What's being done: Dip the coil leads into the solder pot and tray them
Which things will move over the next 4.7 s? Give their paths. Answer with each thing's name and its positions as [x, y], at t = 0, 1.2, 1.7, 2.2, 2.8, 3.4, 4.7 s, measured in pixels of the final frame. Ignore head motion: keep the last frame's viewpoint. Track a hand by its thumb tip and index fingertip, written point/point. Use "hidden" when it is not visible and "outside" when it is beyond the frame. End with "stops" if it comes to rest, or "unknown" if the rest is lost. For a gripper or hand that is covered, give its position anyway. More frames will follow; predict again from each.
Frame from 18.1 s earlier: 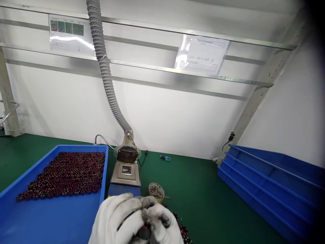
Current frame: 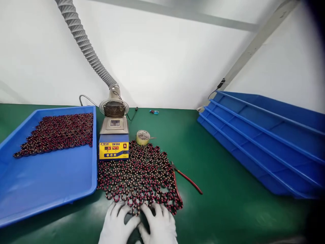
left hand: [136, 228]/[136, 216] [113, 205]/[113, 201] [111, 197]/[115, 194] [96, 147]/[97, 140] [104, 146]/[107, 134] [105, 146]/[106, 138] [89, 138]/[95, 140]

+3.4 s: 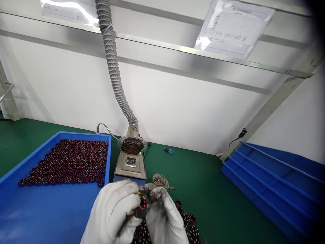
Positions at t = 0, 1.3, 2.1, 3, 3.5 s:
black coil with red winding: [141, 205] [132, 204] [133, 207] [134, 204] [136, 207]
black coil with red winding: hidden hidden hidden [150, 225] [147, 237]
left hand: [136, 214]/[138, 200] [117, 193]/[123, 198] [124, 211]/[130, 211] [123, 202]/[123, 179] [127, 199]/[128, 187]
right hand: [163, 193]/[156, 193] [135, 200]/[132, 193] [136, 204]/[134, 195] [129, 208]/[139, 209] [133, 212]/[138, 216]

